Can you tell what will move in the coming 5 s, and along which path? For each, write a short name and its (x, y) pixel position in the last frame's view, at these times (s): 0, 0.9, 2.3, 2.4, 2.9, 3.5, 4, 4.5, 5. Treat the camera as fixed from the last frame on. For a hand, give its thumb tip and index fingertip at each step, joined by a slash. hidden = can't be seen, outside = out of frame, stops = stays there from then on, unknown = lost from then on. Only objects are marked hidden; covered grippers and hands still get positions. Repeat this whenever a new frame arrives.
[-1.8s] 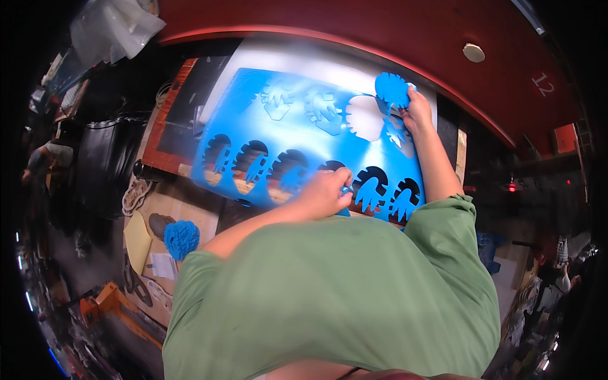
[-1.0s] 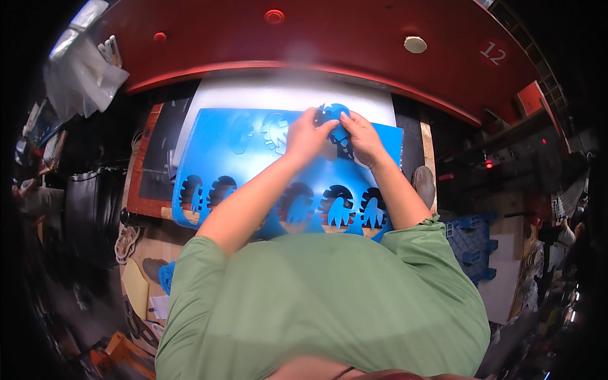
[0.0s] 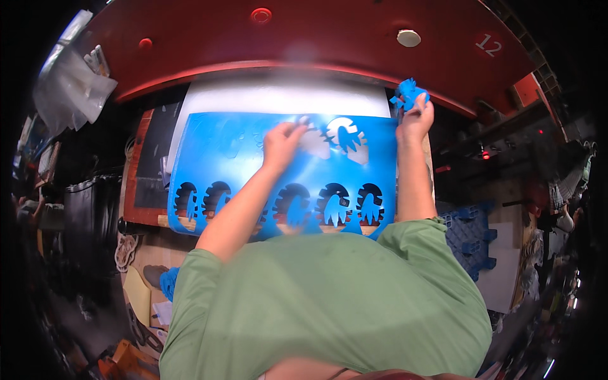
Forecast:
stack of blue cutout pieces: (409, 95) (279, 136) (288, 104) (285, 107) (287, 104) (305, 96) (315, 95) (293, 72) (235, 140)
blue sheet with cut-out holes: (287, 171) (270, 180) (276, 171) (276, 171) (276, 171) (273, 171) (275, 169) (267, 176) (263, 172)
left hand: (306, 128)/(301, 127) (275, 184)/(267, 174) (293, 132)/(267, 112) (295, 122)/(273, 109) (276, 113)/(273, 110) (263, 124)/(262, 119) (267, 114)/(267, 113) (261, 161)/(244, 151) (244, 182)/(233, 173)
right hand: (427, 92)/(414, 94) (291, 161)/(280, 137) (297, 94)/(290, 99) (293, 101)/(288, 104) (293, 93)/(285, 100) (317, 82)/(309, 87) (336, 80)/(327, 81) (296, 69)/(302, 62) (237, 156)/(234, 145)

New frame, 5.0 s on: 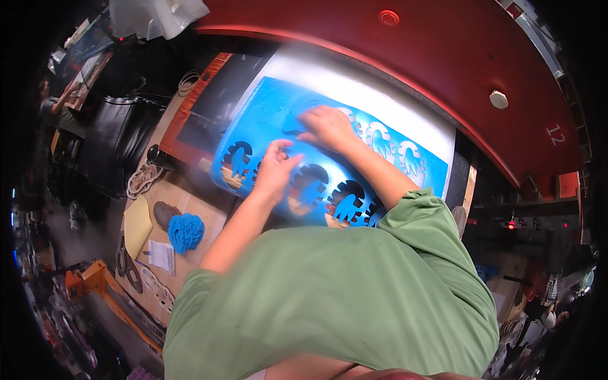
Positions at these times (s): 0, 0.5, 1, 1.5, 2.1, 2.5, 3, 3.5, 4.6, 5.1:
stack of blue cutout pieces: (306, 116) (307, 109) (308, 107) (310, 84) (316, 89) (383, 68) (272, 101) (276, 100) (337, 70) (321, 88)
left hand: (301, 159)/(291, 146) (296, 160)/(287, 129) (300, 158)/(295, 130) (290, 143)/(278, 134) (312, 102)/(308, 103) (315, 125)/(301, 110) (253, 142)/(231, 132) (241, 132)/(239, 118) (281, 95)/(252, 67) (317, 99)/(314, 85)
right hand: (302, 132)/(303, 120) (302, 137)/(303, 115) (302, 118)/(305, 104) (321, 76)/(316, 81) (333, 82)/(329, 86) (394, 64)/(389, 65) (277, 114)/(271, 106) (285, 97)/(286, 98) (346, 66)/(344, 60) (333, 94)/(339, 79)

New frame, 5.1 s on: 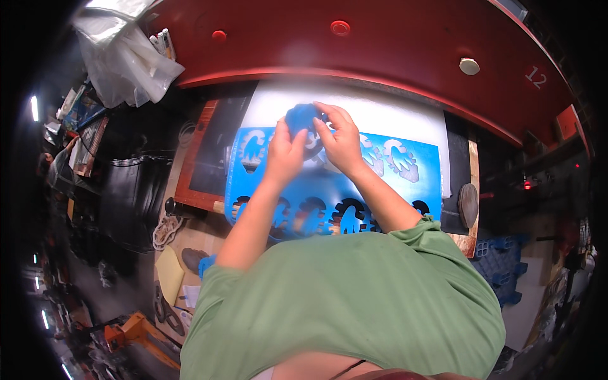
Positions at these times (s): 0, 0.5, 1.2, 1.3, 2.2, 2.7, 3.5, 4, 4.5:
stack of blue cutout pieces: (303, 120) (302, 128) (306, 134) (308, 135) (308, 137) (302, 131) (288, 137) (201, 142) (209, 183)
left hand: (302, 131)/(297, 118) (305, 134)/(298, 121) (308, 144)/(301, 125) (308, 145)/(301, 127) (311, 146)/(304, 129) (303, 142)/(293, 114) (288, 145)/(279, 125) (192, 151)/(188, 144) (215, 203)/(205, 191)
right hand: (315, 122)/(316, 107) (317, 125)/(313, 109) (315, 146)/(311, 116) (315, 146)/(311, 118) (318, 144)/(312, 122) (313, 133)/(309, 121) (300, 140)/(298, 132) (308, 153)/(305, 139) (319, 164)/(317, 152)

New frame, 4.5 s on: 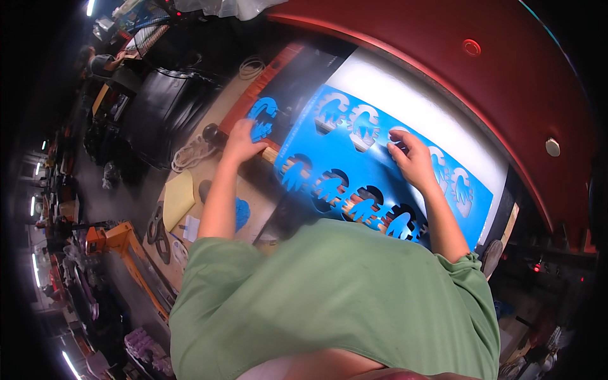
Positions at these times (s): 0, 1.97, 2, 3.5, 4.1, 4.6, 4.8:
blue sheet with cut-out holes: (378, 173) (462, 326) (461, 330) (343, 354) stops
left hand: (259, 140)/(254, 124) (489, 225)/(491, 223) (494, 240)/(495, 238) (401, 215)/(400, 211) (442, 276)/(441, 271) (389, 271)/(397, 273) (391, 271)/(400, 273)
right hand: (389, 146)/(390, 133) outside outside (300, 298)/(297, 298) (376, 329)/(374, 330) (367, 310)/(365, 310) (375, 319)/(374, 319)

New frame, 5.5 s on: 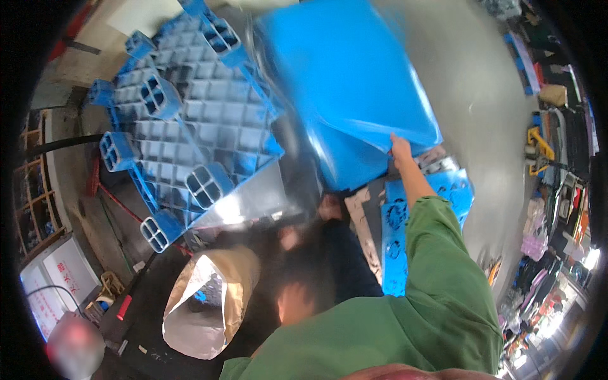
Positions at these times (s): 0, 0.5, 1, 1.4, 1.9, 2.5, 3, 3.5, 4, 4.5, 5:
uncut glossy blue sheet: (350, 76) outside (416, 75) (449, 137) (461, 201) (410, 248) (358, 283) (262, 300) (294, 326) outside outside
left hand: (314, 300)/(304, 286) (253, 271)/(247, 264) (255, 257)/(249, 245) (263, 273)/(256, 260) (291, 314)/(282, 305) (345, 363)/(340, 360) outside outside outside (319, 372)/(324, 367) outside
right hand: (391, 132)/(388, 140) outside/(464, 4) (540, 38)/(521, 34) unknown

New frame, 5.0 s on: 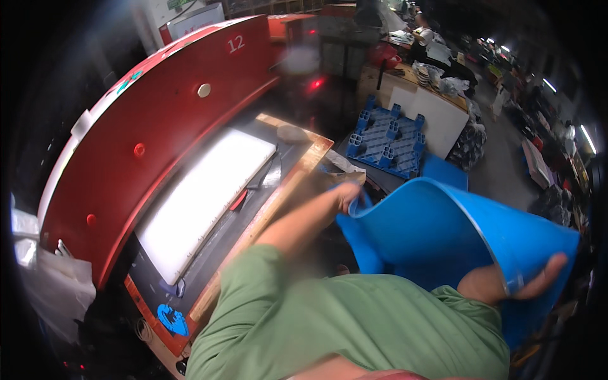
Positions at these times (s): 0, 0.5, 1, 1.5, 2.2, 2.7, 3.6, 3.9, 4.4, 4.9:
uncut glossy blue sheet: (451, 237) (319, 271) (273, 279) (239, 245) (254, 246) (252, 249) (235, 242) (236, 246) (230, 239) (218, 232)
left hand: (358, 195)/(362, 194) (226, 188)/(223, 162) (197, 298)/(194, 288) (198, 316)/(195, 308) (201, 308)/(199, 303) (196, 314)/(194, 308) (167, 288)/(149, 293) (209, 311)/(203, 308) (180, 295)/(182, 293) (137, 265)/(132, 257)
right hand: (521, 265)/(546, 233) (453, 332)/(427, 320) (475, 314)/(437, 320) (312, 209)/(312, 204) (333, 177)/(337, 186) (334, 193)/(341, 202) (286, 165)/(295, 153) (298, 177)/(310, 167) (295, 160)/(302, 162) (264, 131)/(263, 127)

